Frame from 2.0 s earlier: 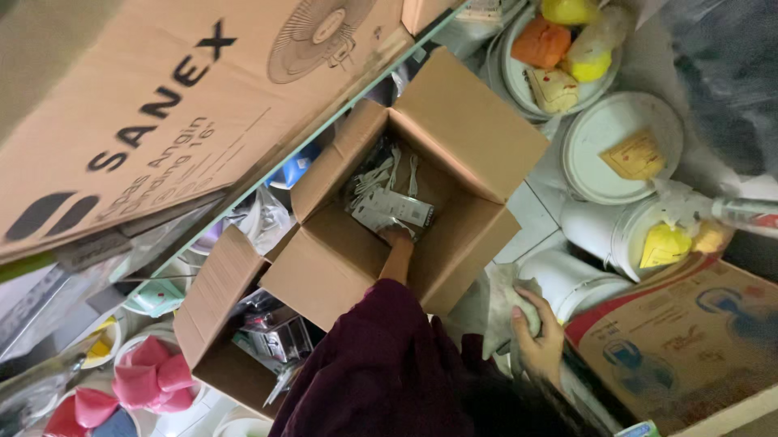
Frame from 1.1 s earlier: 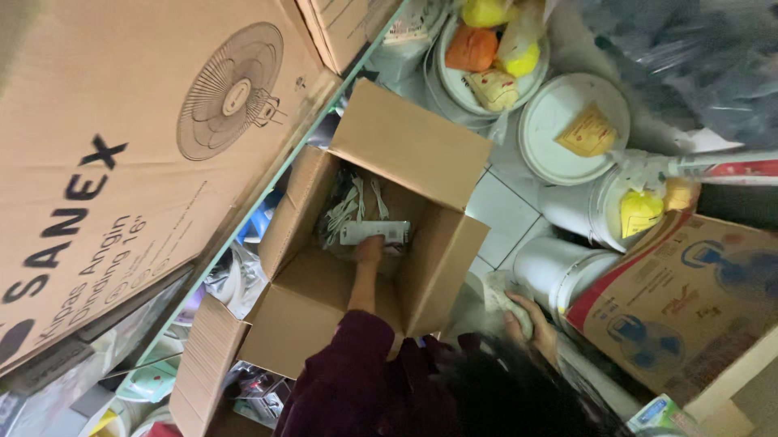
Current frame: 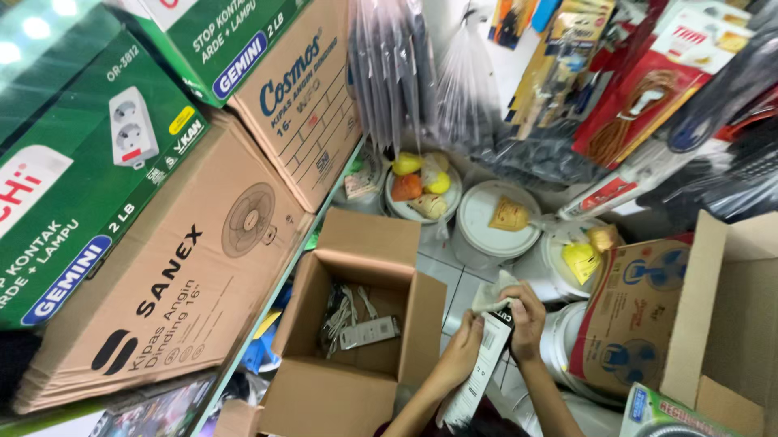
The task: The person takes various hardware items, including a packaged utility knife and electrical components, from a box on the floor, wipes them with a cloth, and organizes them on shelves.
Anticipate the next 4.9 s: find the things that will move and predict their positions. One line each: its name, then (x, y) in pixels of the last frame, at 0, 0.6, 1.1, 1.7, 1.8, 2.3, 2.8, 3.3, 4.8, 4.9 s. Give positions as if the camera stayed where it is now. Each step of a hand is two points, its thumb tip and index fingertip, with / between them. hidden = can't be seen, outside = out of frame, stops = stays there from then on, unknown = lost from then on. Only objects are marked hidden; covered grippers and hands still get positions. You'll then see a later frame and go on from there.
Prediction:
pale green wiping cloth: (496, 295) (582, 240) (674, 229) (629, 211) (631, 216) (620, 282) (619, 213) (658, 212) (537, 278) (569, 259)
packaged red utility knife: (477, 368) (559, 287) (559, 276) (579, 247) (572, 234) (565, 195) (593, 218) (585, 259) (510, 189) (509, 193)
left hand: (478, 319)/(482, 316) (558, 301)/(570, 289) (544, 261)/(566, 277) (562, 242)/(557, 262) (554, 232)/(552, 254) (552, 194)/(548, 220) (589, 221)/(583, 230) (597, 235)/(584, 249) (494, 163)/(522, 163) (492, 164)/(527, 164)
right hand: (509, 301)/(500, 298) (607, 219)/(593, 233) (704, 265)/(688, 229) (618, 234)/(620, 215) (614, 240)/(616, 226) (636, 283)/(620, 270) (605, 231)/(620, 210) (635, 206)/(644, 202) (542, 291)/(537, 276) (574, 275)/(573, 257)

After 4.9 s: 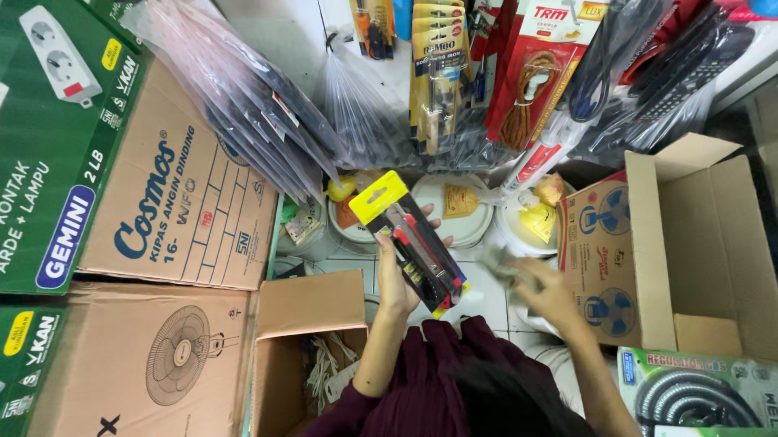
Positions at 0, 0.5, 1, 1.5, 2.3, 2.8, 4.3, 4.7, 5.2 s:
pale green wiping cloth: (504, 267) (535, 160) (539, 195) (449, 254) (465, 262) (515, 273) outside outside outside
packaged red utility knife: (411, 243) (475, 267) (484, 285) (447, 238) (427, 247) (394, 248) outside outside outside
left hand: (375, 234)/(415, 207) (458, 261)/(489, 257) (476, 262)/(504, 275) (419, 247)/(460, 226) (434, 240)/(436, 221) (372, 241)/(377, 228) outside outside outside
right hand: (514, 283)/(507, 262) (543, 173)/(540, 154) (585, 169)/(564, 178) (458, 288)/(449, 259) (479, 295)/(467, 266) (530, 282)/(520, 258) outside outside outside

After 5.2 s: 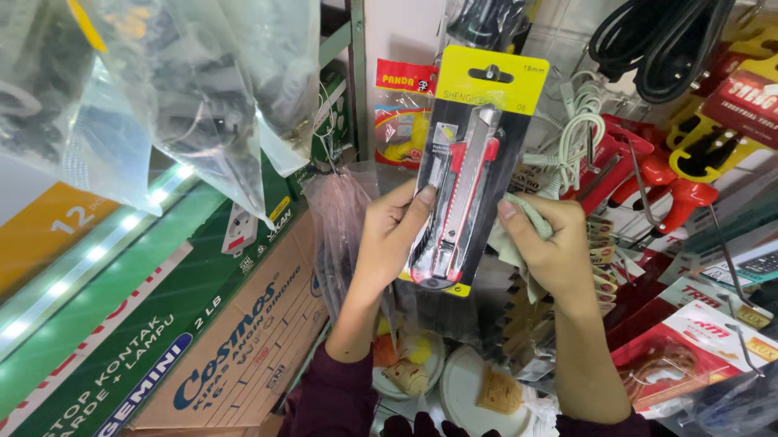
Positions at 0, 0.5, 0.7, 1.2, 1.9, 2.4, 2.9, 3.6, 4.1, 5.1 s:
pale green wiping cloth: (520, 237) (535, 180) (510, 176) (502, 192) (479, 156) (541, 297) outside outside outside outside
packaged red utility knife: (469, 174) (451, 175) (450, 181) (467, 115) (488, 79) (518, 91) hidden hidden hidden hidden
left hand: (428, 194)/(447, 188) (414, 188)/(402, 138) (419, 182)/(411, 127) (435, 120)/(441, 98) (465, 96)/(470, 107) (426, 241)/(430, 224) outside outside outside outside
right hand: (506, 206)/(502, 217) (517, 193)/(521, 104) (492, 201)/(488, 84) (477, 170)/(518, 46) (469, 166)/(498, 81) (549, 322)/(553, 275) outside outside outside outside

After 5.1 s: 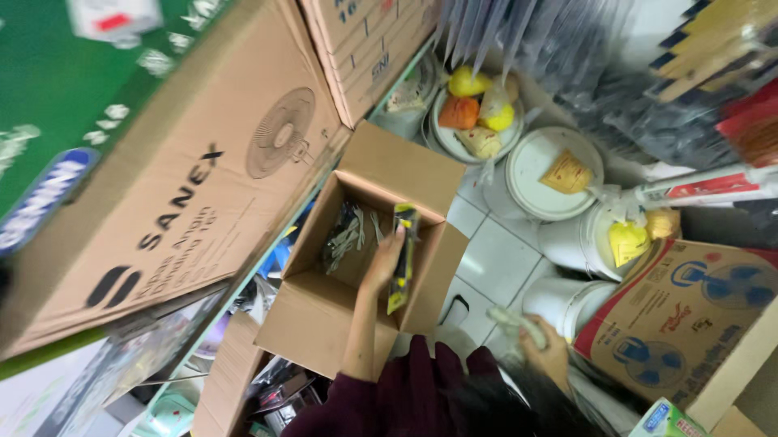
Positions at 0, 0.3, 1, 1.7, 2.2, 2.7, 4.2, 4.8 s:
pale green wiping cloth: (517, 328) (524, 300) (581, 379) (703, 401) outside (596, 352) (716, 425) (616, 407)
packaged yellow utility knife: (402, 257) (465, 332) (534, 433) (631, 354) (640, 359) (620, 346) (684, 424) (631, 362)
left hand: (405, 232)/(413, 235) (459, 285)/(483, 268) (569, 395)/(561, 416) (612, 317)/(638, 311) (635, 326)/(669, 318) (607, 328)/(636, 287) (701, 398)/(682, 398) (627, 303)/(638, 314)
right hand: (523, 330)/(526, 319) (520, 346)/(535, 318) (608, 380)/(609, 361) (712, 408)/(691, 391) outside (583, 370)/(596, 362) (703, 426)/(710, 385) (615, 410)/(606, 385)

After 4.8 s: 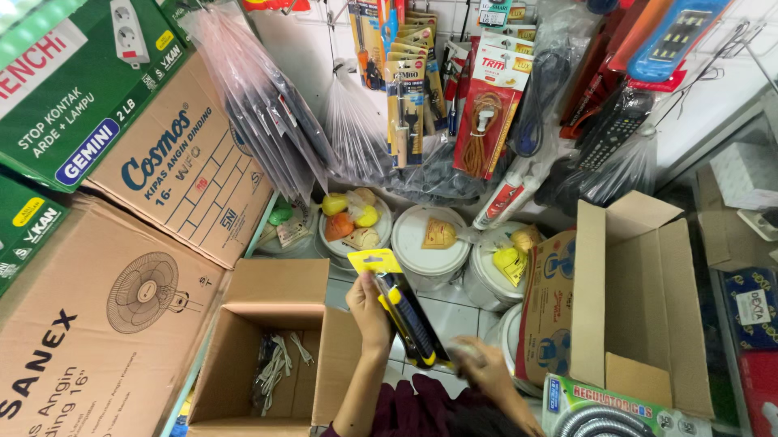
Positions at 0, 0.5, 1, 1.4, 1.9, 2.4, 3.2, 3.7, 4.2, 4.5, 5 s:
pale green wiping cloth: (464, 353) (526, 280) (467, 299) (481, 265) (548, 292) (448, 320) (368, 152) (300, 25) (307, 19) outside outside
packaged yellow utility knife: (401, 310) (487, 320) (438, 300) (455, 339) (434, 282) (430, 259) (323, 96) outside outside outside outside
left hand: (365, 275)/(386, 278) (476, 316)/(468, 298) (431, 309)/(452, 287) (440, 318)/(478, 337) (417, 289)/(459, 279) (426, 288)/(447, 275) (323, 117)/(300, 96) outside outside outside outside
right hand: (459, 355)/(454, 342) (516, 298)/(523, 288) (469, 335)/(468, 320) (482, 308)/(487, 285) (549, 325)/(555, 306) (461, 341)/(459, 319) (354, 148)/(354, 139) (288, 6)/(289, 8) (292, 4)/(294, 7) outside outside

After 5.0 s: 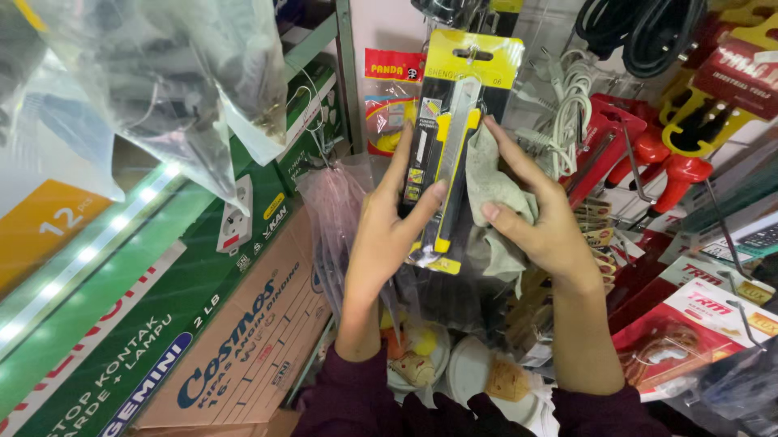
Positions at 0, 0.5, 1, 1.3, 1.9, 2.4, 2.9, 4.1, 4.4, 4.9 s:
pale green wiping cloth: (496, 206) (490, 143) (481, 138) (549, 315) outside outside outside outside outside outside
packaged yellow utility knife: (457, 152) (457, 77) (472, 70) (492, 116) hidden hidden hidden hidden hidden hidden
left hand: (442, 189)/(407, 127) (457, 116)/(426, 55) (452, 119)/(437, 58) (414, 257)/(400, 229) outside outside outside outside outside outside
right hand: (482, 207)/(493, 127) (470, 141)/(497, 58) (459, 139)/(511, 60) (564, 335)/(584, 300) outside outside outside outside outside outside

